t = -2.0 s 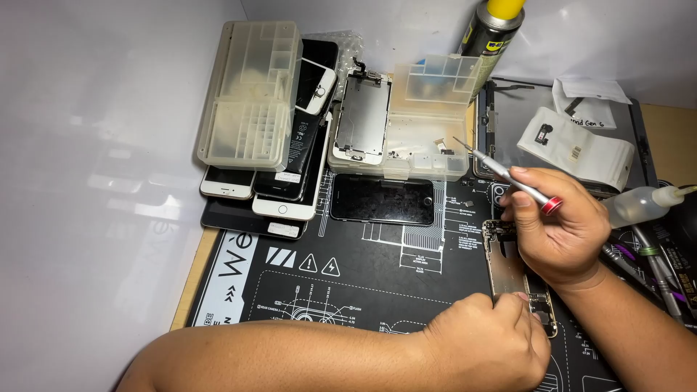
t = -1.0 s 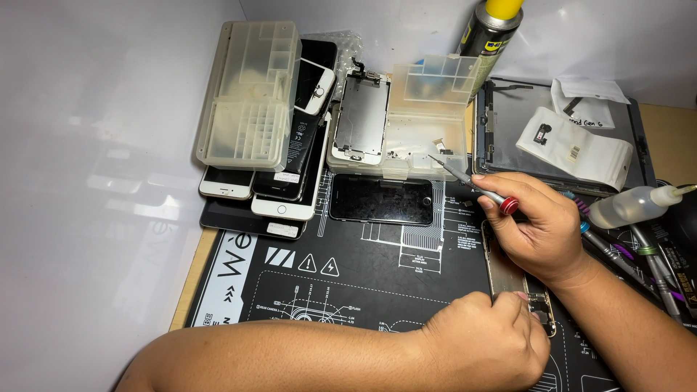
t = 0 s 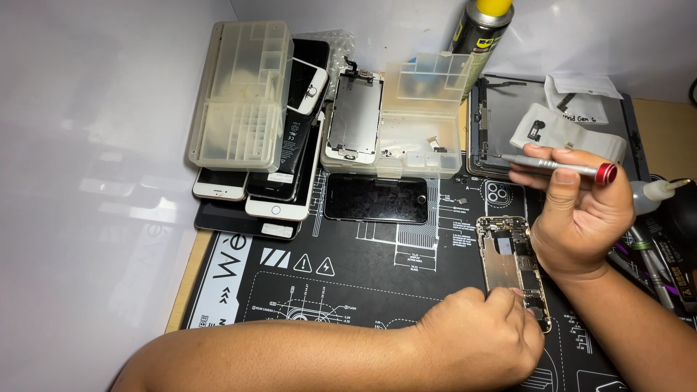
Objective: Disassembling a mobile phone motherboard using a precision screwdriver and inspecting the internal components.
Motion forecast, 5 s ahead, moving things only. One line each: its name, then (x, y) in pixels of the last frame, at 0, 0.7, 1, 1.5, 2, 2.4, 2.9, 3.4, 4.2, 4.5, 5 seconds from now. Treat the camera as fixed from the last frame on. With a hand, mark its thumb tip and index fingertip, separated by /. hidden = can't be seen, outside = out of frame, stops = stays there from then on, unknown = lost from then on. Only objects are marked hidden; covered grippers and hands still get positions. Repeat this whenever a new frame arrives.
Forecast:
silver precision screwdriver with red cap: (551, 166) (541, 156) (532, 156) (528, 157) (529, 158) (535, 178) (527, 196) (522, 198) (519, 196) stops
left hand: (521, 321)/(523, 312) (522, 317)/(522, 314) (522, 319)/(520, 316) (520, 322)/(524, 314) (521, 322)/(523, 314) (520, 317)/(521, 311) (519, 313)/(519, 312) (519, 317)/(521, 311) (520, 319)/(523, 312) (522, 313)/(519, 315) (541, 343)/(506, 248)
right hand: (565, 165)/(563, 156) (541, 154)/(588, 115) (533, 154)/(572, 114) (526, 154)/(563, 115) (527, 154)/(566, 114) (533, 175)/(575, 138) (525, 193)/(558, 166) (519, 195)/(552, 167) (518, 194)/(546, 164) (509, 194)/(541, 165) (521, 197)/(540, 168)

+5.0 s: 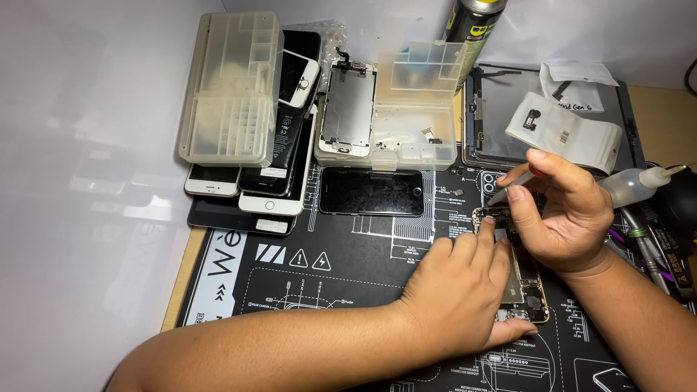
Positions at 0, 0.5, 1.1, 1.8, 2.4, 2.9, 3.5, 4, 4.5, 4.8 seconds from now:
silver precision screwdriver with red cap: (510, 189) (507, 192) (503, 190) (506, 193) (506, 192) (509, 192) (515, 190) (528, 188) (520, 187) (513, 181)
left hand: (536, 331)/(501, 238) (534, 330)/(501, 239) (538, 337)/(502, 231) (532, 329)/(503, 234) (532, 329)/(502, 234) (534, 330)/(500, 238) (530, 342)/(524, 260) (524, 331)/(514, 284) (511, 323)/(513, 284) (511, 319)/(511, 283)
right hand: (515, 186)/(534, 156) (518, 186)/(528, 164) (493, 188)/(519, 163) (505, 186)/(522, 167) (506, 184)/(530, 166) (512, 183)/(532, 165) (515, 189)/(547, 159) (529, 190)/(579, 169) (503, 190)/(596, 153) (505, 183)/(520, 181)

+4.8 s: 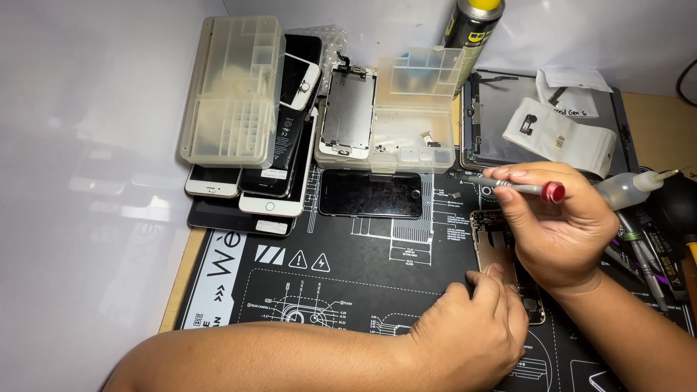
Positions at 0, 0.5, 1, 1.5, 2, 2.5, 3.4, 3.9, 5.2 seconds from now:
silver precision screwdriver with red cap: (510, 185) (466, 168) (474, 168) (530, 153) (527, 155) (524, 160) (527, 161) (528, 161) (519, 198)
right hand: (502, 187)/(517, 185) (468, 179)/(468, 167) (478, 175)/(480, 165) (535, 153)/(573, 116) (533, 151)/(567, 114) (533, 154)/(558, 121) (537, 156)/(561, 122) (538, 157)/(562, 122) (518, 198)/(544, 173)

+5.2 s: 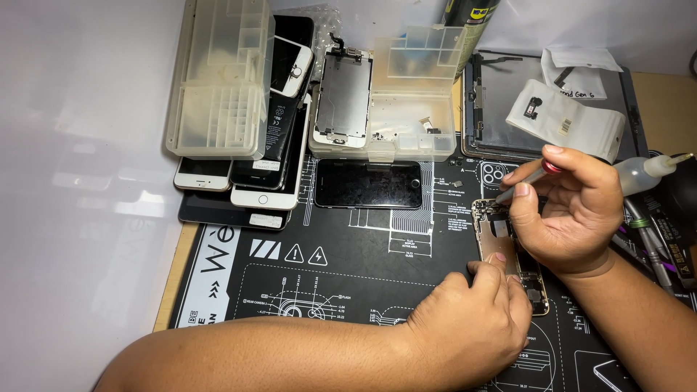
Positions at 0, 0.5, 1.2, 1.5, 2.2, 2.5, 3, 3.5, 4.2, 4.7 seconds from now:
silver precision screwdriver with red cap: (523, 185) (520, 183) (517, 193) (517, 191) (545, 171) (540, 178) (482, 240) (462, 239) (451, 242) (494, 191)
left hand: (509, 306)/(510, 278) (508, 308)/(509, 278) (506, 307)/(507, 278) (508, 308)/(508, 278) (509, 312)/(512, 279) (507, 309)/(508, 274) (503, 312)/(498, 285) (503, 312)/(495, 294) (504, 312)/(492, 302) (503, 311)/(506, 277)
right hand: (522, 184)/(551, 158) (528, 177)/(548, 151) (519, 184)/(551, 168) (520, 182)/(549, 160) (552, 165)/(598, 141) (557, 177)/(591, 150) (460, 233)/(446, 218) (432, 242)/(439, 225) (437, 248)/(455, 235) (481, 197)/(492, 186)

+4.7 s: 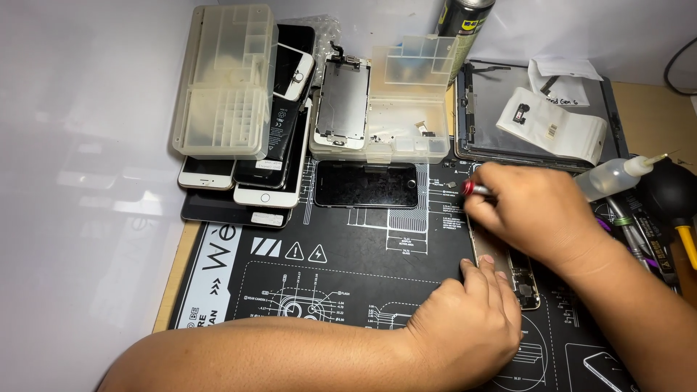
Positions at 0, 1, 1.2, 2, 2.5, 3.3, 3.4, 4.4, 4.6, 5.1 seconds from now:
silver precision screwdriver with red cap: (487, 193) (526, 179) (524, 178) (508, 203) (507, 201) (518, 194) stops
left hand: (497, 306)/(500, 273) (496, 290)/(498, 267) stops
right hand: (475, 199)/(486, 188) (501, 186)/(504, 191) (499, 189)/(496, 186) (484, 209)/(496, 219) (481, 208)/(490, 212) (485, 204)/(500, 219) (487, 207)/(496, 217) (485, 211)/(496, 216) stops

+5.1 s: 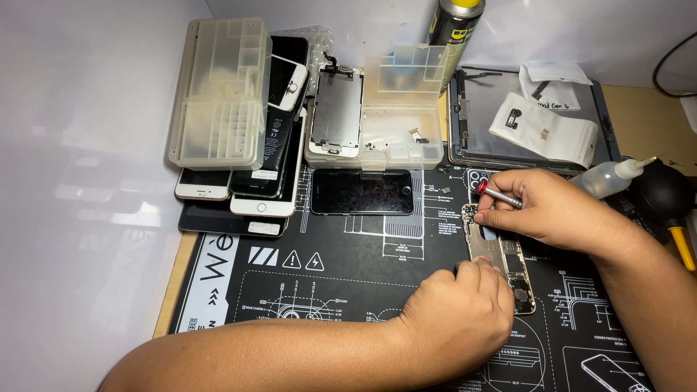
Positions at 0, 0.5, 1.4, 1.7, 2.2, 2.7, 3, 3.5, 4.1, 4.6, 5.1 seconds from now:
silver precision screwdriver with red cap: (509, 199) (518, 179) (500, 180) (480, 181) (477, 183) (474, 184) (474, 185) (474, 186) (474, 182) (482, 181) (543, 153)
left hand: (492, 294)/(493, 270) (492, 297)/(492, 272) (491, 305)/(490, 281) (491, 306)/(489, 278) (491, 305)/(491, 280) (489, 305)/(489, 279) (491, 305)/(489, 279) (490, 304)/(491, 277) (490, 306)/(490, 279) (490, 305)/(491, 278) (500, 281)/(470, 249)
right hand: (475, 217)/(487, 219) (481, 181)/(492, 195) (481, 192)/(544, 123) (465, 198)/(507, 148) (463, 201)/(500, 154) (462, 199)/(499, 155) (461, 201)/(499, 156) (461, 203)/(497, 155) (458, 198)/(495, 149) (465, 195)/(511, 147) (524, 151)/(586, 119)

